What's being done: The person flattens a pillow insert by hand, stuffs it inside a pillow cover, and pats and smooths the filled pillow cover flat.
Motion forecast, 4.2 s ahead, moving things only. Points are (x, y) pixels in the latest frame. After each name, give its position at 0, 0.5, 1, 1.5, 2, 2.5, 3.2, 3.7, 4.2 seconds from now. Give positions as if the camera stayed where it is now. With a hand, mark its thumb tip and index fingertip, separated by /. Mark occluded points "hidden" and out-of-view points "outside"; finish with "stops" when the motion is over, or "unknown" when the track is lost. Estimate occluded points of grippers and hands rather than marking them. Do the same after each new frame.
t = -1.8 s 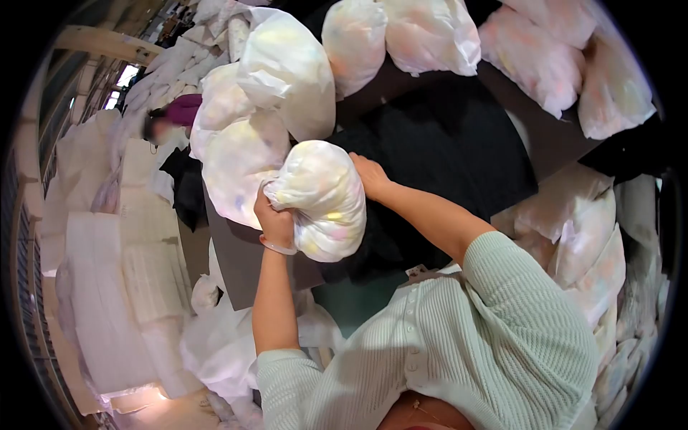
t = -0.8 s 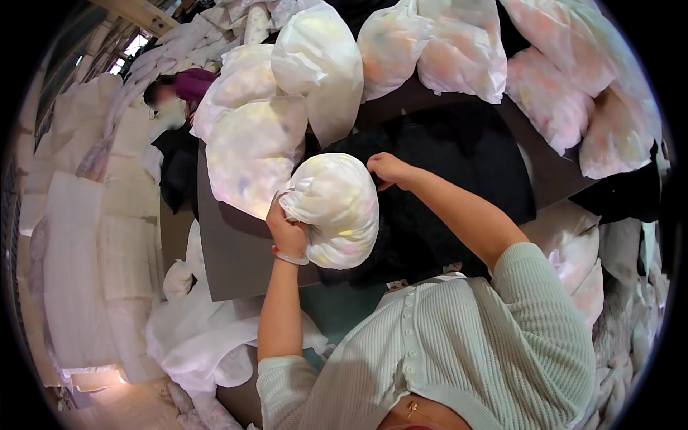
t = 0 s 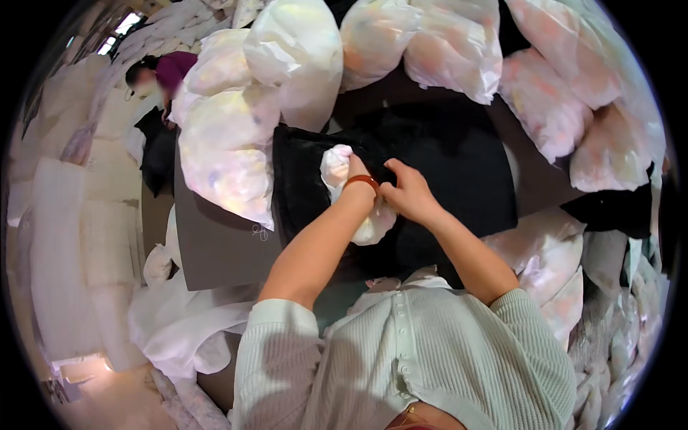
white pillow insert: (360, 202) (371, 205) (389, 199) (389, 186) (372, 194) (340, 194) hidden hidden (398, 200)
black velvet pillow cover: (360, 199) (362, 213) (373, 211) (374, 210) (371, 211) (353, 219) (356, 213) (356, 223) (371, 216)
left hand: (382, 192)/(372, 171) (379, 169)/(371, 171) (362, 188)/(358, 180) (370, 174)/(365, 162) (345, 185)/(342, 189) (329, 219)/(322, 196) (350, 183)/(347, 176) (365, 206)/(356, 186) (369, 182)/(356, 165)
right hand: (383, 185)/(385, 172) (411, 204)/(413, 190) (383, 164)/(387, 155) (392, 162)/(397, 151) (374, 177)/(375, 162) (330, 164)/(323, 159) (322, 189)/(328, 180) (343, 214)/(351, 205) (412, 178)/(412, 163)

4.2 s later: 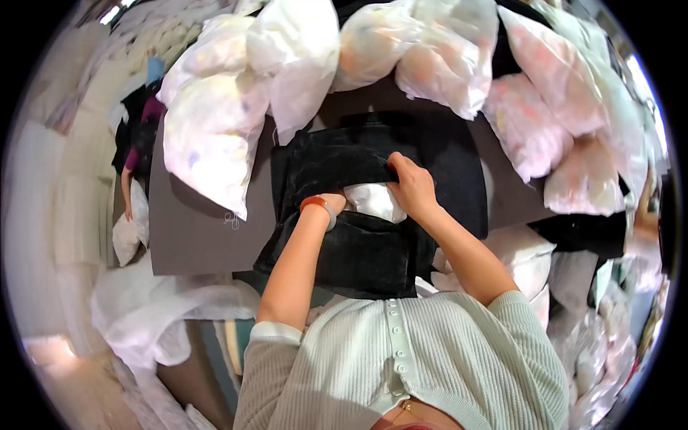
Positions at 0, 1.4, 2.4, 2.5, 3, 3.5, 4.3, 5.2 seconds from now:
white pillow insert: (373, 201) (406, 195) (384, 184) (390, 184) (375, 172) (372, 182) (386, 179) (376, 185)
black velvet pillow cover: (346, 213) (381, 206) (400, 198) (403, 200) (399, 201) (405, 206) (401, 201) (375, 218)
left hand: (347, 179)/(336, 163) (403, 202)/(409, 165) (424, 204)/(426, 197) (428, 202)/(435, 194) (420, 204)/(420, 193) (419, 199)/(419, 190) (430, 208)/(417, 191) (322, 168)/(316, 171)
right hand: (390, 180)/(392, 165) (424, 174)/(431, 164) (425, 165)/(430, 163) (433, 166)/(437, 161) (411, 160)/(419, 159) (411, 180)/(419, 176) (441, 180)/(449, 172) (385, 220)/(388, 191)

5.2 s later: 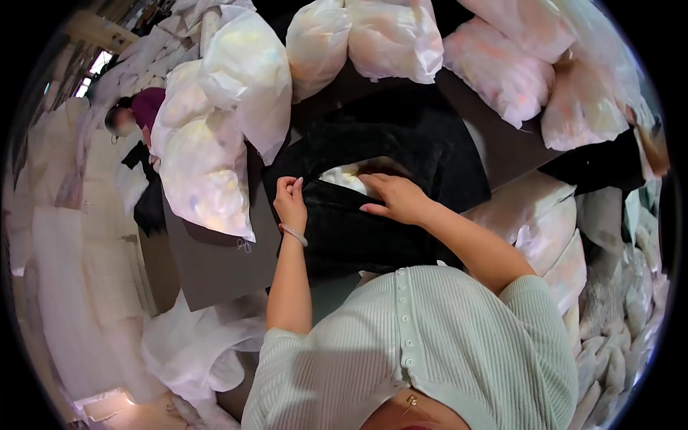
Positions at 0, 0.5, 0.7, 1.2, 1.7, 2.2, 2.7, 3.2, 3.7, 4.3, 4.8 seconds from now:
white pillow insert: (348, 178) (358, 167) (326, 147) (325, 182) (342, 176) (357, 170) (354, 171) hidden hidden hidden (369, 217)
black velvet pillow cover: (360, 210) (357, 212) (334, 213) (318, 216) (331, 201) (334, 203) (330, 202) (329, 204) (336, 201) (338, 191) (339, 195)
left hand: (300, 177)/(296, 182) (289, 210)/(284, 214) (267, 189)/(260, 194) (328, 213)/(318, 222) (368, 223)/(365, 222) (378, 217)/(372, 221) (378, 212)/(376, 215) (322, 176)/(323, 176) (318, 156)/(314, 153) stops
right hand: (366, 210)/(363, 180) (395, 194)/(402, 187) (364, 175)/(376, 174) (346, 193)/(364, 182) (365, 230)/(374, 229) (366, 172)/(374, 155) (343, 152)/(358, 158) (331, 156)/(348, 166) (329, 165)/(343, 167) stops

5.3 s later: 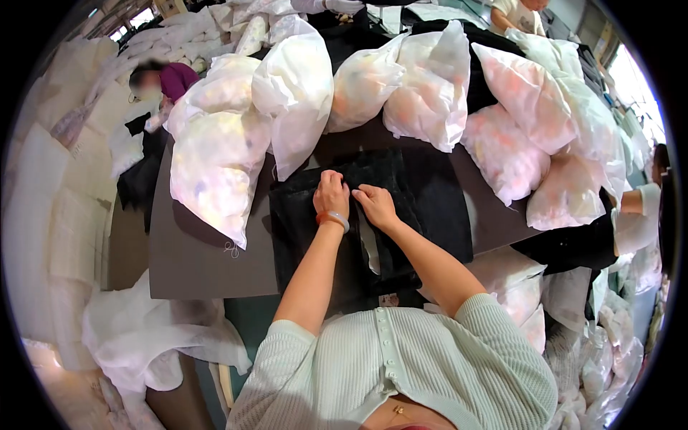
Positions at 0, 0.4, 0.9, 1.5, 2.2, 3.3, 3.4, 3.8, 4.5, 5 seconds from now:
white pillow insert: (369, 245) (366, 234) (367, 231) (368, 229) hidden hidden hidden hidden hidden hidden
left hand: (344, 183)/(341, 178) (343, 180)/(343, 178) (343, 181)/(341, 178) (326, 182)/(325, 180) (374, 249)/(373, 247) (374, 257)/(374, 253) (377, 263)/(377, 259) (368, 259)/(368, 249) (376, 266)/(380, 256) (373, 267)/(373, 254)
right hand: (355, 191)/(363, 198) (357, 188)/(367, 197) (357, 186)/(362, 191) (330, 174)/(342, 169) (339, 172)/(340, 168) (387, 251)/(393, 254) (388, 249)/(393, 251) (383, 258)/(388, 260) (388, 254)/(394, 260) (384, 259)/(393, 266)

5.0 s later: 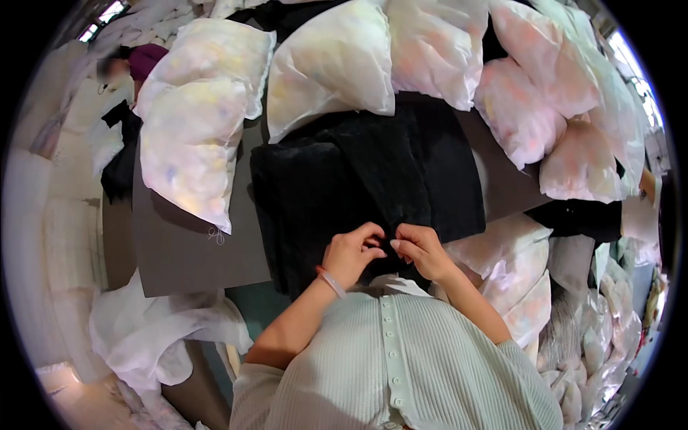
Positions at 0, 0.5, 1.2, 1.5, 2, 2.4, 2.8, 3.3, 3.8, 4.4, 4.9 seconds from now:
black velvet pillow cover: (342, 199) (340, 200) (341, 211) (342, 207) (343, 215) (340, 208) (339, 210) (341, 209) (359, 203) (390, 206) (361, 206)
left hand: (381, 252)/(379, 236) (379, 249)/(383, 233) (378, 238)/(379, 230) (379, 264)/(382, 242) (366, 250)/(362, 222) (376, 254)/(374, 231) (380, 254)/(378, 247) (380, 256)/(378, 253) (389, 261)/(395, 256) (378, 260)/(374, 255) (382, 253)/(385, 240)
right hand: (393, 242)/(404, 249) (393, 240)/(401, 246) (381, 191)/(393, 198) (392, 217)/(405, 217) (392, 257)/(403, 258) (387, 254)/(397, 266) (388, 239)/(403, 244) (390, 245)/(407, 249) (398, 257)/(404, 261) (393, 269)/(398, 273) (393, 258)/(399, 266)

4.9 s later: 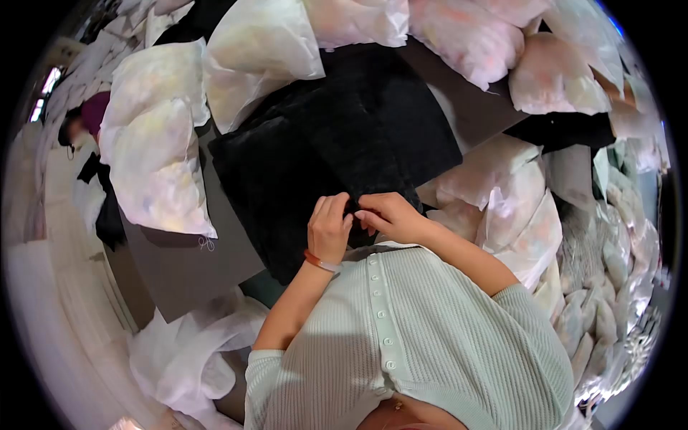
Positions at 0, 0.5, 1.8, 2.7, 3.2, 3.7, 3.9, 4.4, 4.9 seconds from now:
black velvet pillow cover: (312, 172) (303, 176) (290, 180) (261, 194) (270, 177) (273, 176) (271, 174) (270, 181) (250, 200)
left hand: (350, 212)/(346, 198) (344, 208)/(346, 197) (234, 232)/(230, 217) (264, 217)/(230, 194) (285, 175)/(260, 148) (288, 189)/(266, 165) (248, 155)/(235, 140) (261, 156)/(237, 138) (185, 159)/(190, 169)
right hand: (358, 213)/(369, 220) (361, 202)/(371, 212) (370, 133)/(360, 136) (320, 171)/(319, 141) (285, 164)/(271, 124) (298, 178)/(285, 146) (270, 147)/(262, 123) (270, 141)/(264, 119) (243, 138)/(254, 122)

